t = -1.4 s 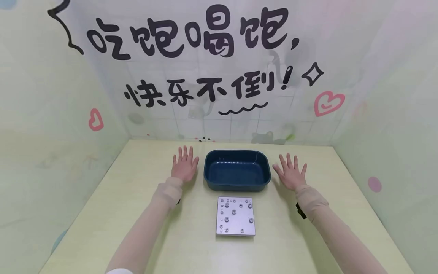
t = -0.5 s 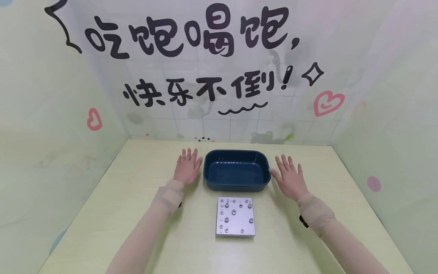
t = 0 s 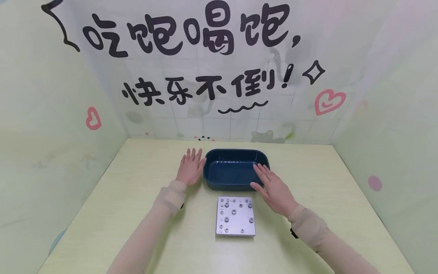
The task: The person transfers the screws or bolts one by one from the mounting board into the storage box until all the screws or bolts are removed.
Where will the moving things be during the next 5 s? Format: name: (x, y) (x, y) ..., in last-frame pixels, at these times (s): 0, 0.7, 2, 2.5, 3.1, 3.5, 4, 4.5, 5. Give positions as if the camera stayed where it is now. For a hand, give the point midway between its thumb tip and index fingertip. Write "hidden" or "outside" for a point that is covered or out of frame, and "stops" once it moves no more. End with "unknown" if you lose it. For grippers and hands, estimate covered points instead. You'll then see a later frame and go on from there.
right hand: (247, 175) (227, 197) (213, 199) (213, 199) (215, 199) (216, 199) (217, 198) stops

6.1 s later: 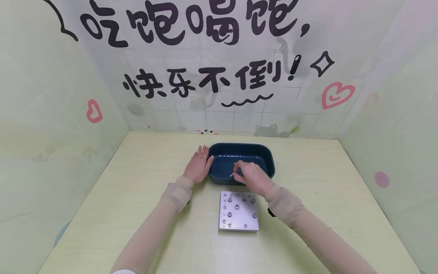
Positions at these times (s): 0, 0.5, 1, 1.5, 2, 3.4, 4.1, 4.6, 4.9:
small silver screw: (232, 174) (239, 169) (247, 167) (250, 169) (251, 172) stops
right hand: (228, 173) (235, 168) (243, 166) (246, 166) (246, 168) (248, 163) (248, 163) (246, 165) (241, 168)

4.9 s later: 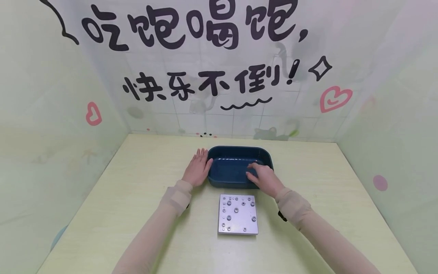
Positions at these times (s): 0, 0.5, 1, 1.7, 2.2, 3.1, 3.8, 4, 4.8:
right hand: (241, 171) (230, 179) (226, 190) (229, 197) (228, 198) (230, 198) stops

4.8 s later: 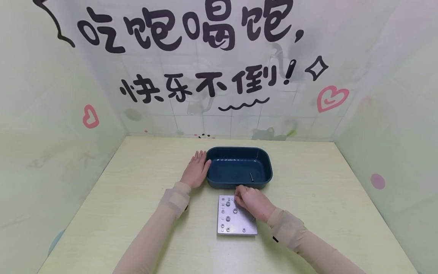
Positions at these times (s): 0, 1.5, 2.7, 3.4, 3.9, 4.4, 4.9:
small silver screw: (235, 197) (238, 187) (251, 172) stops
right hand: (230, 196) (233, 180) (245, 168) stops

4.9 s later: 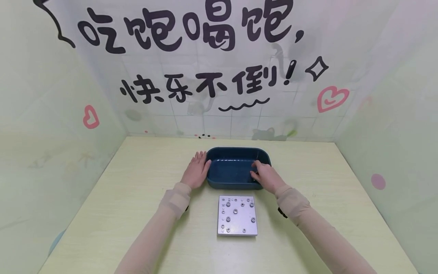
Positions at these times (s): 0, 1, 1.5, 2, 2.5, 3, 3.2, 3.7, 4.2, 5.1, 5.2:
small silver screw: (248, 200) (248, 200) (248, 200) (248, 200) (248, 200) (248, 199) (248, 199) (249, 199) (248, 198) (250, 189) (252, 184)
right hand: (245, 169) (248, 176) (247, 185) (248, 194) (243, 198) (241, 198) (242, 198) (243, 200) (243, 199) (247, 187) (249, 182)

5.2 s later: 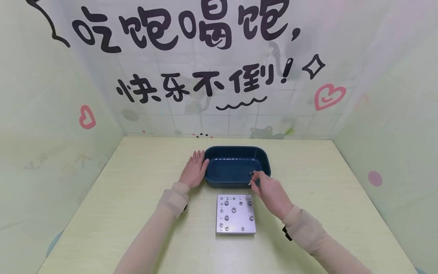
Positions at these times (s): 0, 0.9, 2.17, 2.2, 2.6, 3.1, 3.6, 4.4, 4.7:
small silver screw: (250, 183) (254, 166) (252, 173) (252, 173) (253, 173) hidden hidden (252, 174) (252, 174)
right hand: (246, 181) (251, 163) (247, 168) (247, 168) (246, 168) (246, 170) (242, 173) (235, 187) (234, 196)

